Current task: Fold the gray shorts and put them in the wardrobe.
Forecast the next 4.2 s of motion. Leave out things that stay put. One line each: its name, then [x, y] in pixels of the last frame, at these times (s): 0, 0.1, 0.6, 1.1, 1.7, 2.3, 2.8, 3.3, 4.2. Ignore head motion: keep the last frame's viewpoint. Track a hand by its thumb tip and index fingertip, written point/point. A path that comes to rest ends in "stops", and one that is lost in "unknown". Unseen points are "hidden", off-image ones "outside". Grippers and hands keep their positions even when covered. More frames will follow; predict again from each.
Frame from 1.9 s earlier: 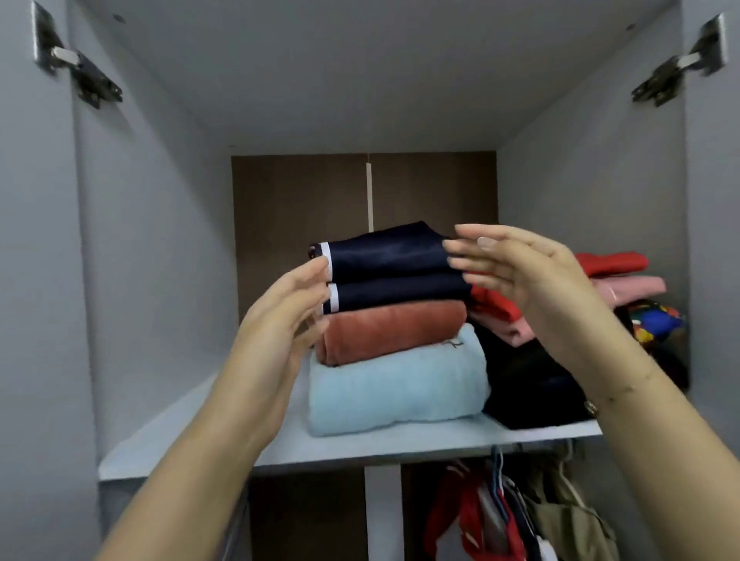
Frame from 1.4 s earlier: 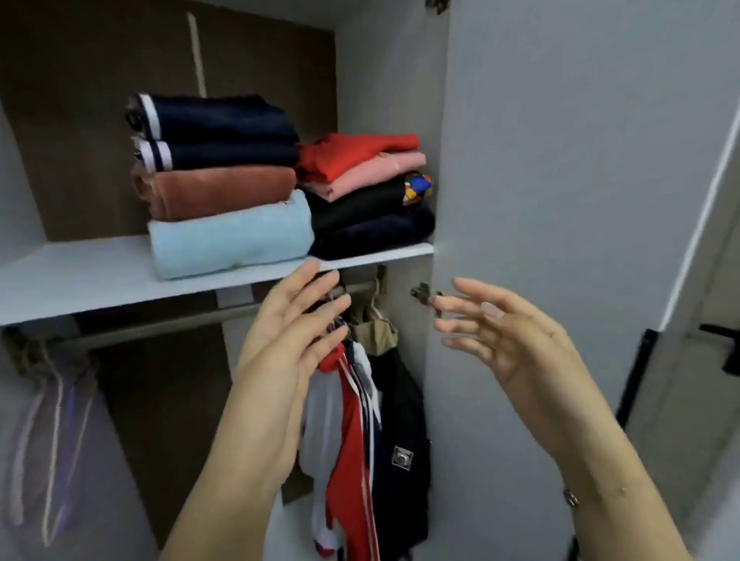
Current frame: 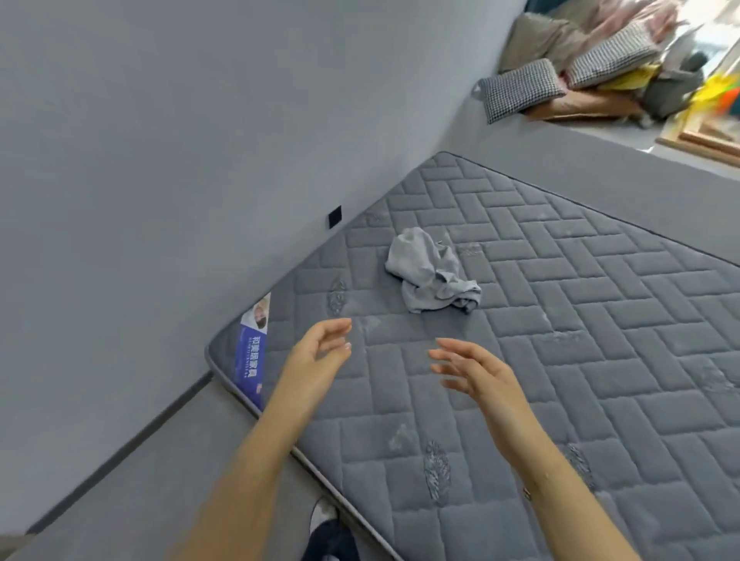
gray shorts: [428, 273] [428, 273] [428, 273] [421, 273] [424, 283] [437, 352] [436, 355] [445, 393] [479, 451]
left hand: [346, 350]/[353, 326] [353, 311]/[360, 295] [394, 303]/[390, 287] [403, 321]/[379, 296] [395, 323]/[378, 306] [396, 373]/[393, 356] [389, 378]/[389, 366] [366, 442]/[373, 434] [404, 428]/[400, 425]
right hand: [452, 359]/[436, 349] [433, 318]/[420, 308] [434, 288]/[429, 283] [413, 243]/[429, 233] [421, 300]/[406, 280] [422, 402]/[417, 383] [440, 379]/[457, 365] [504, 465]/[500, 458] outside

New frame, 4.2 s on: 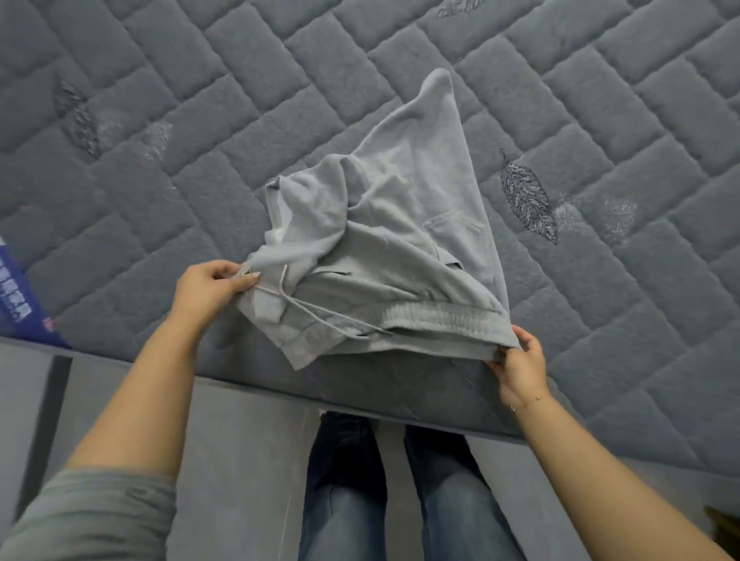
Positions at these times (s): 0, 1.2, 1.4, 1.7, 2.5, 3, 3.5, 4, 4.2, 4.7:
gray shorts: [387, 243] [358, 284] [371, 363] hidden outside [544, 243] [535, 244] [543, 241] [559, 244] [552, 249]
left hand: [258, 274]/[251, 274] outside unknown
right hand: [502, 332]/[506, 326] outside unknown

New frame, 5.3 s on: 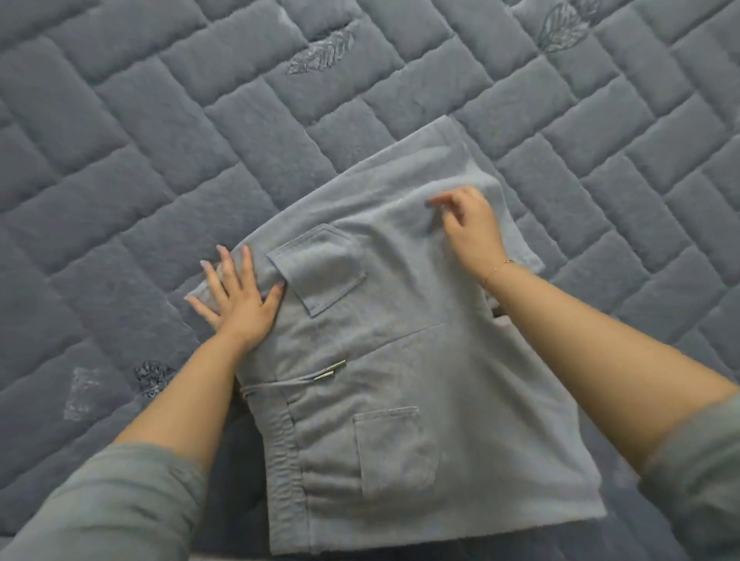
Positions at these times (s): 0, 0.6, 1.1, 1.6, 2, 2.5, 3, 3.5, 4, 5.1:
gray shorts: [399, 347] [402, 340] [434, 422] [441, 448] [434, 413] [505, 456] [534, 478] [525, 477] [492, 478] [373, 464]
left hand: [280, 279]/[241, 246] [269, 273]/[233, 243] [275, 463]/[290, 446] outside [415, 501]/[426, 475] [534, 353]/[505, 334] [570, 456]/[567, 449] [565, 408]/[565, 399] [549, 420]/[548, 395] [259, 429]/[316, 417]
right hand: [450, 218]/[436, 212] [453, 153]/[440, 144] [626, 424]/[613, 422] [611, 543]/[601, 535] [605, 518]/[599, 508] [572, 487]/[562, 478] [578, 494]/[562, 481] [579, 493]/[559, 477] [594, 495]/[570, 476] [300, 551]/[315, 505]

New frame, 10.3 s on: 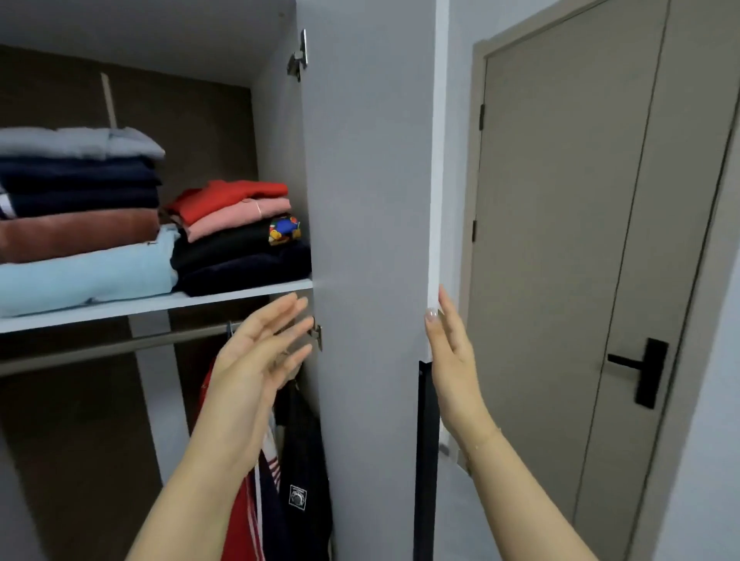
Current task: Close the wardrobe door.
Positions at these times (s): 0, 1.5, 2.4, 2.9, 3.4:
white wardrobe door with black handle: [372, 278] [3, 427] [150, 302] [166, 288] [176, 279]
right hand: [427, 312]/[437, 280] outside [108, 348]/[119, 309] [121, 335]/[128, 304] [120, 334]/[125, 302]

